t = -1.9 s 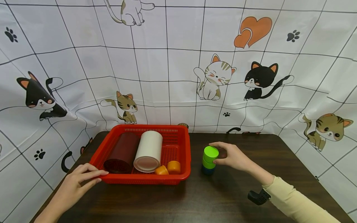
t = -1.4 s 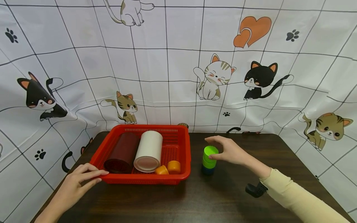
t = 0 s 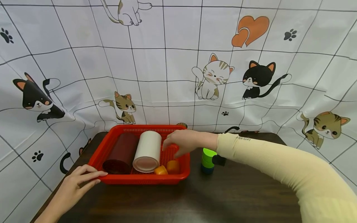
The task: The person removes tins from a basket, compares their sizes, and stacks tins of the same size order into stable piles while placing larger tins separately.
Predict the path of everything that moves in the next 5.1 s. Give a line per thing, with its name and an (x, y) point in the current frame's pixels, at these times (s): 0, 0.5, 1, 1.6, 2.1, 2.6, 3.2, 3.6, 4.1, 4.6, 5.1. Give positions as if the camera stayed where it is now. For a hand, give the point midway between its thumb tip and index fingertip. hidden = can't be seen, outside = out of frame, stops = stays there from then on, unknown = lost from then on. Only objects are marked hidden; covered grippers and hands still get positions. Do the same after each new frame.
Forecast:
small orange tin: (161, 171) (161, 171) (161, 171) (161, 171) (160, 171) (162, 166) (171, 153) (175, 147) (178, 143) (187, 139) (196, 137)
right hand: (167, 154) (162, 165) (158, 168) (158, 173) (159, 173) (159, 169) (168, 155) (172, 147) (175, 141) (183, 138) (192, 135)

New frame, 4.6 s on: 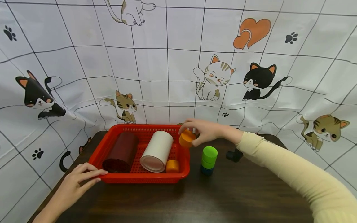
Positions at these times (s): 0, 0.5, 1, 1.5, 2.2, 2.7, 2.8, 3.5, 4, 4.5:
small orange tin: (187, 139) (197, 138) (205, 141) (211, 144) (211, 147) stops
right hand: (184, 138) (192, 135) (202, 140) (207, 142) (208, 145) (208, 146) (208, 146) (208, 144) (197, 143) (176, 149)

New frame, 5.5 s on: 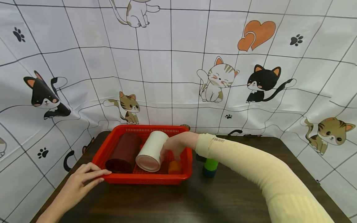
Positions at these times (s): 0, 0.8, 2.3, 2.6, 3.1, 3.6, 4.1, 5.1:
small orange tin: (175, 167) (175, 167) (178, 150) (180, 146) (187, 140) (195, 135) (209, 134) (217, 140)
right hand: (169, 162) (172, 168) (175, 150) (177, 146) (182, 141) (189, 136) (203, 133) (211, 138)

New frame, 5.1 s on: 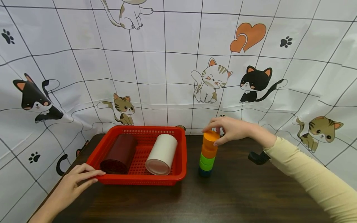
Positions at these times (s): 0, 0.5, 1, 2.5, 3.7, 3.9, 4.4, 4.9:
large white tin: (162, 155) (162, 155) (162, 155) (162, 155) (162, 155) (156, 155) (155, 154) (154, 153)
right hand: (205, 139) (205, 141) (206, 141) (171, 138) (151, 156) (150, 159) (146, 162) (147, 164)

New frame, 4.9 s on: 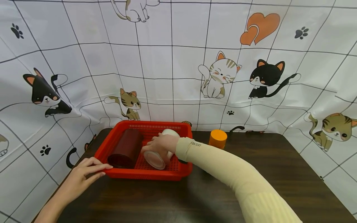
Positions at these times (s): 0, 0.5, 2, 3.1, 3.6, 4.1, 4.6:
large white tin: (161, 150) (161, 149) (161, 148) (155, 132) (158, 117) (186, 90) (215, 87)
right hand: (153, 159) (151, 157) (149, 155) (151, 128) (157, 112) (185, 86) (214, 83)

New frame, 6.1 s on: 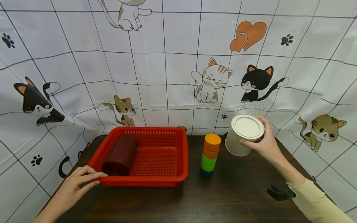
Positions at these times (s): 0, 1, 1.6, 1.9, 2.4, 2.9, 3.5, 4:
large white tin: (243, 135) (239, 156) (238, 159) (238, 160) (238, 164) stops
right hand: (245, 128) (241, 147) (240, 150) (241, 151) (241, 153) stops

